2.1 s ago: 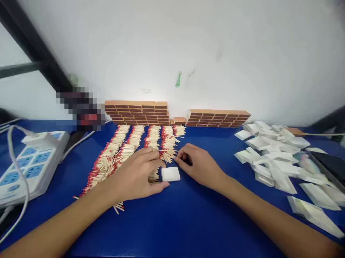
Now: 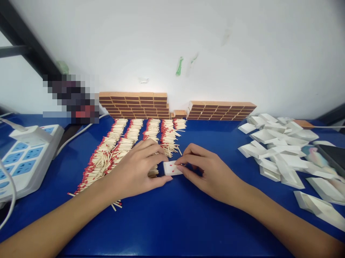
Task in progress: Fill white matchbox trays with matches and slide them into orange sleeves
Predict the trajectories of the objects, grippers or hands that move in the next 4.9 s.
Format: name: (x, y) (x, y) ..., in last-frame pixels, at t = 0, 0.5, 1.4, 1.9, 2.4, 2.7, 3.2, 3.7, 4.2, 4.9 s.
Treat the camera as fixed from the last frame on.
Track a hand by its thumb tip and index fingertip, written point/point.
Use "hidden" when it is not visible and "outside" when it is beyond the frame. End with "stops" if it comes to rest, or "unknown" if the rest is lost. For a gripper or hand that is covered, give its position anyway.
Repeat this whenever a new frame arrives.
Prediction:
white matchbox tray: (172, 168) (174, 171) (175, 176) (177, 180) (175, 175) (173, 169) (171, 170) (174, 178) (173, 176) (171, 173)
red-tipped match: hidden hidden hidden hidden (172, 150) (178, 150) (174, 167) (174, 175) (172, 174) hidden
red-tipped match: hidden hidden hidden hidden hidden hidden hidden hidden (172, 160) (171, 170)
left hand: (170, 175)/(169, 165) (174, 178)/(171, 168) (172, 186)/(167, 174) (175, 188)/(169, 177) (173, 184)/(168, 173) (170, 177)/(167, 167) (170, 176)/(168, 166) (171, 186)/(166, 175) (170, 185)/(165, 174) (170, 180)/(165, 171)
right hand: (181, 167)/(175, 168) (178, 170)/(175, 173) (186, 147)/(187, 151) (170, 150)/(175, 156) (176, 153)/(176, 156) (182, 153)/(183, 157) (181, 170)/(179, 172) (175, 160)/(178, 164) (177, 160)/(177, 161) (177, 165)/(175, 168)

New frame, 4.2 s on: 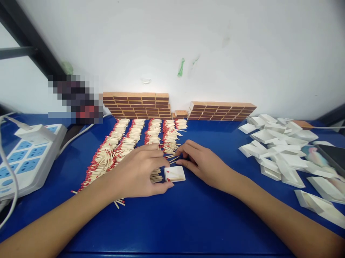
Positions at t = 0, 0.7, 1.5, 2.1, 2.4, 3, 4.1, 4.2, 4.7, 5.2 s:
red-tipped match: (174, 159) (173, 168) hidden hidden hidden hidden hidden hidden hidden hidden
red-tipped match: hidden hidden (175, 160) (176, 162) (174, 170) hidden hidden hidden hidden hidden
right hand: (178, 159)/(178, 160) (179, 163)/(177, 166) (179, 159)/(180, 160) (182, 161)/(183, 163) (181, 168)/(180, 172) (176, 156)/(174, 157) (179, 155)/(175, 156) (177, 156)/(173, 156) (177, 154)/(177, 156) (176, 154)/(176, 156)

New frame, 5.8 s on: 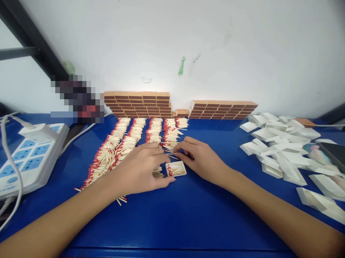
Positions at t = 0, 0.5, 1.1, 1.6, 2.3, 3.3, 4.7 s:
right hand: (177, 154)/(175, 155) (182, 150)/(183, 153) (177, 156)/(178, 159) (179, 154)/(183, 158) (185, 154)/(185, 157) (179, 153)/(177, 154) (179, 152)/(180, 154)

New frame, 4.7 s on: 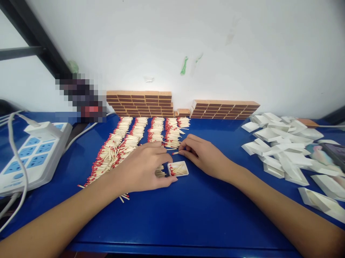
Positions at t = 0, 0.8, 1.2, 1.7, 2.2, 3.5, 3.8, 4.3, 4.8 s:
white matchbox tray: (178, 169) (178, 168) (178, 169) (178, 168) (175, 163) (176, 163) (174, 162) (177, 165) (179, 172)
left hand: (176, 177)/(170, 167) (175, 176)/(170, 165) (176, 178)/(169, 168) (175, 178)/(170, 167) (173, 170)/(164, 164) (173, 171)/(166, 163) (172, 169)/(164, 163) (175, 174)/(169, 165) (176, 181)/(170, 172)
right hand: (180, 151)/(181, 153) (182, 150)/(181, 150) (178, 151)/(178, 153) (178, 151)/(180, 154) (179, 152)/(180, 156) (186, 147)/(185, 150) (182, 159)/(181, 162) (184, 147)/(185, 151) (177, 152)/(178, 156)

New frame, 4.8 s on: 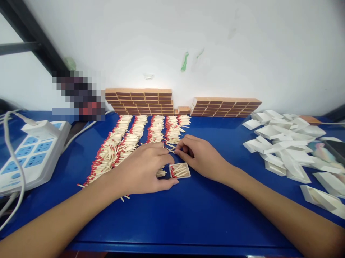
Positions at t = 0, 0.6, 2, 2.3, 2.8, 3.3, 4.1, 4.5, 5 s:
white matchbox tray: (180, 171) (178, 173) (176, 163) (176, 164) (177, 165) (177, 166) (178, 167) (175, 162) (177, 165)
red-tipped match: hidden hidden (173, 151) (173, 151) (173, 151) (173, 151) (172, 151) (175, 158) hidden
left hand: (177, 180)/(170, 170) (176, 182)/(170, 172) (175, 173)/(166, 165) (174, 172)/(167, 164) (175, 174)/(168, 165) (174, 174)/(167, 165) (175, 176)/(167, 166) (173, 170)/(164, 165) (174, 173)/(167, 164)
right hand: (177, 151)/(179, 154) (173, 154)/(177, 152) (184, 161)/(185, 161) (189, 162)/(186, 164) (186, 162)/(185, 163) (185, 160)/(187, 163) (178, 149)/(180, 152) (183, 159)/(186, 163) (176, 148)/(176, 149)

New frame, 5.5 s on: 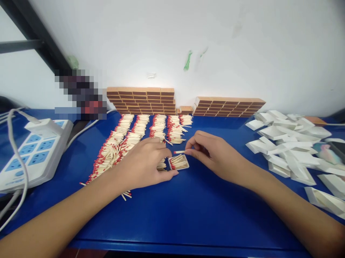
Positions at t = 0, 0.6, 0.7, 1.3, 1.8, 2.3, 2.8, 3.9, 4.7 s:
red-tipped match: (180, 152) (178, 160) hidden hidden hidden hidden hidden hidden hidden
right hand: (186, 151)/(188, 154) (186, 159)/(182, 160) (186, 160)/(182, 162) (183, 163)/(180, 164) (174, 147)/(173, 143) (178, 148)/(179, 150) (181, 145)/(181, 148) (181, 145)/(181, 147) (179, 146)/(178, 148)

